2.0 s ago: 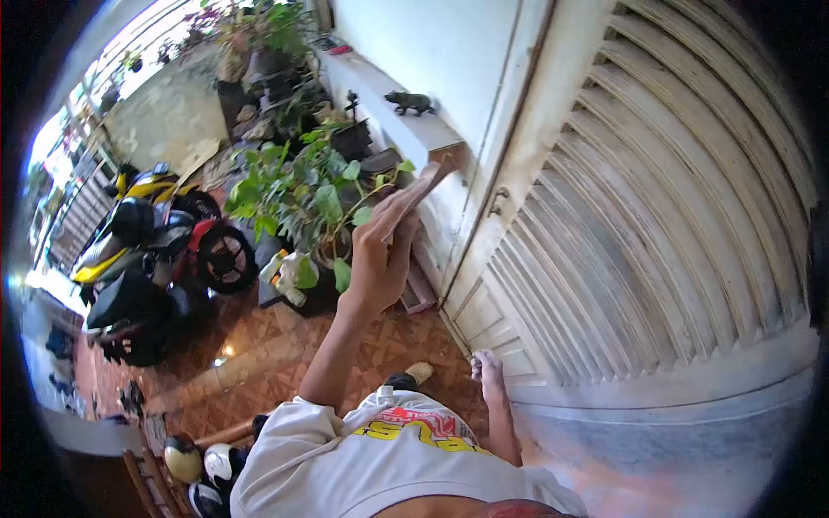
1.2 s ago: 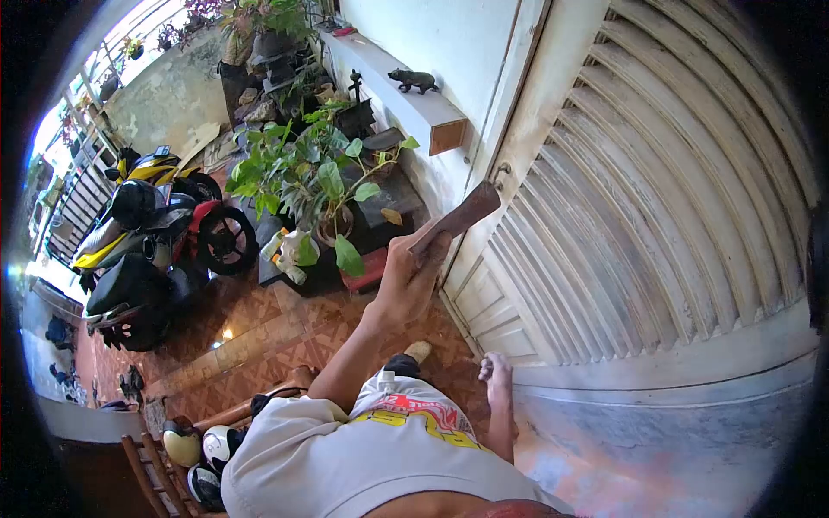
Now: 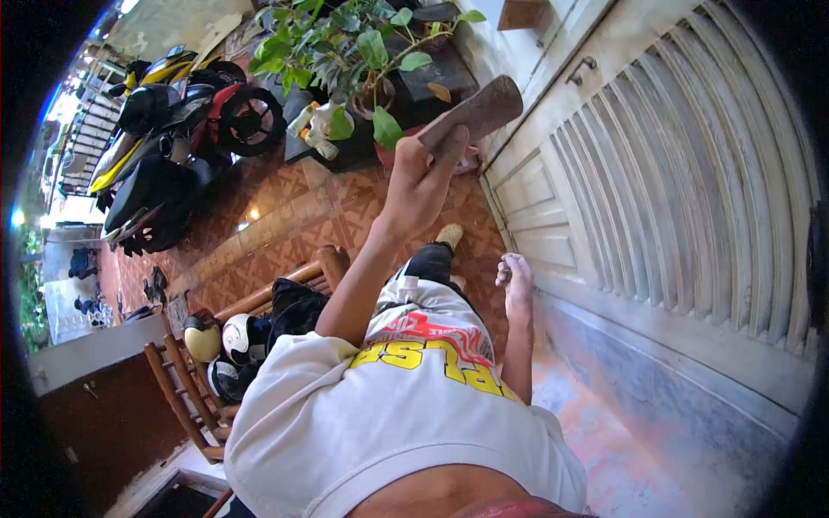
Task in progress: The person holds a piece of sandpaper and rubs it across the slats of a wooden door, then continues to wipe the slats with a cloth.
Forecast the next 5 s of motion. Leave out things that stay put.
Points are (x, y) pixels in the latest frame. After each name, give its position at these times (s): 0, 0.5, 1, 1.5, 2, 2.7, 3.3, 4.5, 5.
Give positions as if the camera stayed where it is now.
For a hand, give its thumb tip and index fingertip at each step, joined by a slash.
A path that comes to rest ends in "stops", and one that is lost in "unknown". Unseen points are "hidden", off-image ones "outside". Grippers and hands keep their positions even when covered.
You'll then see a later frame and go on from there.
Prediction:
brown sandpaper sheet with pale backing: (474, 114) (431, 109) (419, 98) (499, 53) (542, 73) (580, 120) (585, 117) (569, 104) (573, 108)
left hand: (465, 132)/(476, 111) (427, 122)/(435, 105) (413, 106)/(421, 92) (489, 55)/(498, 50) (531, 68)/(540, 70) (571, 111)/(576, 114) (575, 110)/(582, 114) (564, 104)/(562, 99) (565, 102)/(572, 102)
right hand: (509, 257)/(504, 258) (513, 269)/(508, 270) (515, 245)/(511, 245) (532, 259)/(528, 260) (528, 244)/(522, 244) (525, 271)/(519, 271) (535, 270)/(531, 271) (542, 263)/(537, 264) (541, 263)/(536, 263)

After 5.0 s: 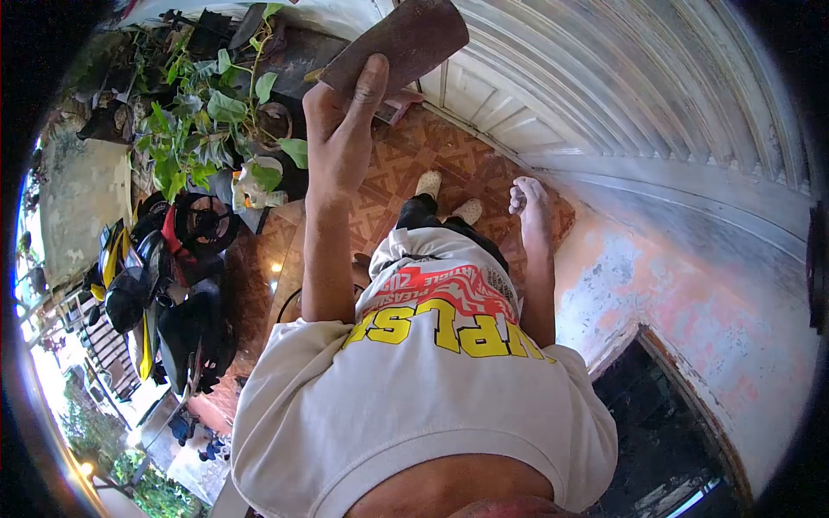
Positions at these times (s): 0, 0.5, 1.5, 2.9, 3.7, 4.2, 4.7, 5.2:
brown sandpaper sheet with pale backing: (398, 49) (394, 55) (365, 65) (375, 60) (413, 53) (410, 60) (446, 70) (441, 56)
left hand: (376, 59)/(394, 39) (373, 65)/(394, 42) (347, 75)/(368, 53) (354, 76)/(376, 51) (390, 69)/(415, 45) (389, 78)/(410, 56) (434, 83)/(456, 63) (427, 63)/(453, 48)

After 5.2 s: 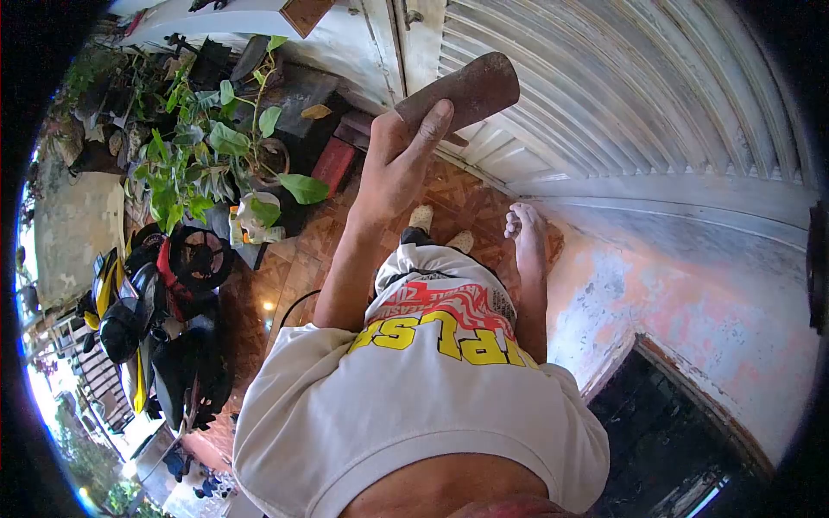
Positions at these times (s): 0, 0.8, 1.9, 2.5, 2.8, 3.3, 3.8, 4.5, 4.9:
brown sandpaper sheet with pale backing: (460, 98) (452, 79) (603, 199) (681, 121) (613, 46) (573, 20) (597, 32) outside outside
left hand: (451, 106)/(467, 91) (437, 77)/(444, 68) (594, 236)/(625, 211) (661, 136)/(698, 133) (609, 63)/(632, 41) (568, 35)/(606, 16) (571, 41)/(614, 21) (543, 18)/outside (568, 29)/(600, 4)
right hand: (517, 205)/(513, 208) (552, 236)/(531, 255) (617, 224)/(621, 196) (660, 243)/(666, 224) (658, 241)/(671, 227) (628, 208)/(642, 196) (586, 172)/(600, 159) (572, 164)/(583, 155) (574, 164)/(580, 147)

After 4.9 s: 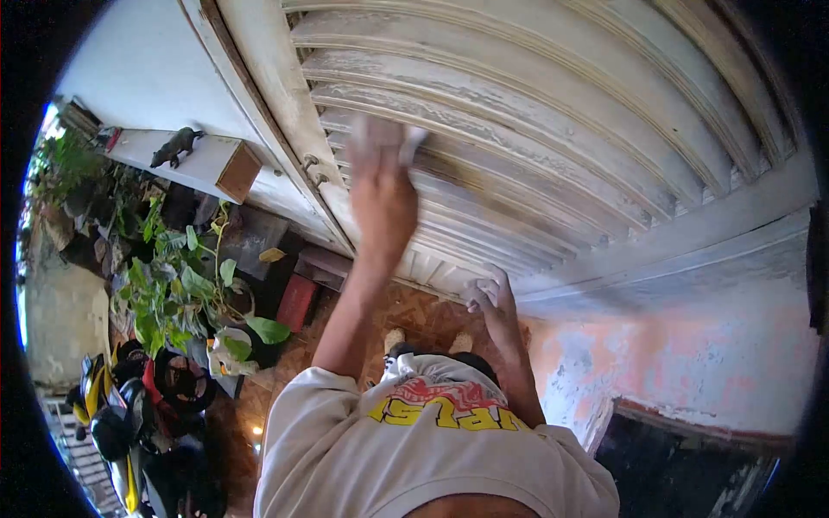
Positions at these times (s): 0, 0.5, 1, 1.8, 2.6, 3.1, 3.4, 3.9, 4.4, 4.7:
brown sandpaper sheet with pale backing: (389, 142) (475, 169) (388, 141) (381, 138) (437, 162) (503, 187) (485, 178) (502, 185) (457, 166) (518, 193)
left hand: (425, 176)/(446, 138) (474, 197)/(488, 164) (399, 160)/(399, 123) (387, 165)/(395, 121) (434, 192)/(450, 145) (496, 220)/(519, 180) (474, 203)/(508, 170) (513, 200)/(521, 175) (467, 177)/(472, 145) (515, 212)/(530, 186)
right hand: (474, 288)/(482, 267) (489, 282)/(494, 264) (444, 291)/(451, 272) (431, 284)/(436, 266) (427, 294)/(436, 278) (410, 301)/(422, 282) (442, 300)/(455, 284) (465, 295)/(472, 281) (464, 307)/(465, 295) (465, 306)/(466, 295)

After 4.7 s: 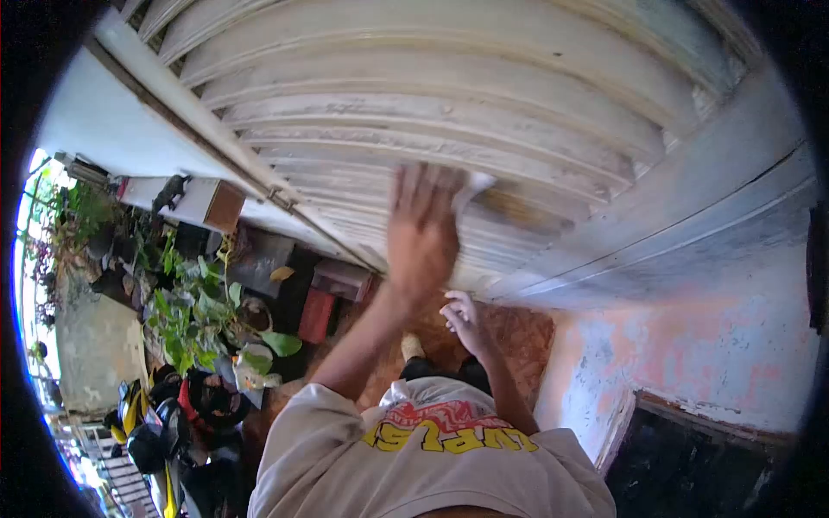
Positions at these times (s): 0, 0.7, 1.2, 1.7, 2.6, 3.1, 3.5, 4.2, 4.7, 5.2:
brown sandpaper sheet with pale backing: (446, 188) (457, 190) (477, 196) (491, 199) (540, 208) (389, 176) (515, 206) (499, 206) (455, 192) (351, 179)
left hand: (447, 208)/(458, 177) (468, 225)/(470, 179) (470, 219)/(486, 185) (480, 222)/(501, 186) (523, 243)/(557, 205) (379, 209)/(412, 162) (504, 236)/(539, 193) (477, 234)/(513, 192) (462, 223)/(481, 177) (358, 212)/(367, 157)
right hand: (444, 308)/(447, 296) (428, 307)/(437, 293) (422, 312)/(428, 294) (445, 304)/(452, 291) (456, 309)/(465, 300) (450, 314)/(460, 302) (427, 316)/(438, 302) (420, 307)/(430, 295) (412, 307)/(421, 293) (409, 307)/(418, 295)

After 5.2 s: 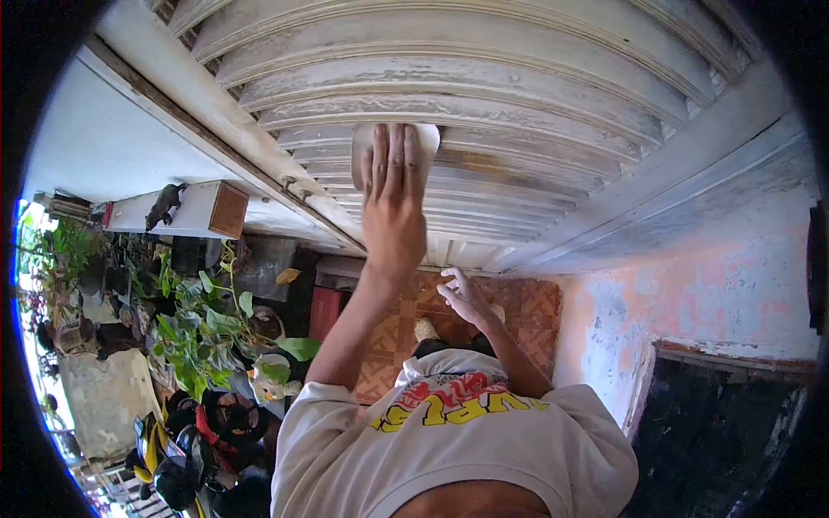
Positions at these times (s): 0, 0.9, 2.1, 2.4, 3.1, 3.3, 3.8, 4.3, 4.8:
brown sandpaper sheet with pale backing: (395, 154) (513, 158) (521, 156) (361, 148) (421, 147) (504, 159) (478, 154) (469, 159) (460, 155)
left hand: (402, 188)/(413, 129) (515, 189)/(535, 144) (515, 185)/(530, 139) (369, 183)/(376, 123) (420, 180)/(438, 133) (503, 190)/(526, 150) (480, 192)/(502, 140) (443, 192)/(478, 163) (404, 218)/(426, 179)
right hand: (438, 287)/(444, 274) (449, 284)/(454, 260) (445, 293)/(454, 278) (442, 292)/(448, 279) (444, 291)/(450, 281) (446, 278)/(451, 266) (485, 241)/(495, 218) (464, 197)/(479, 142) (472, 176)/(459, 128)

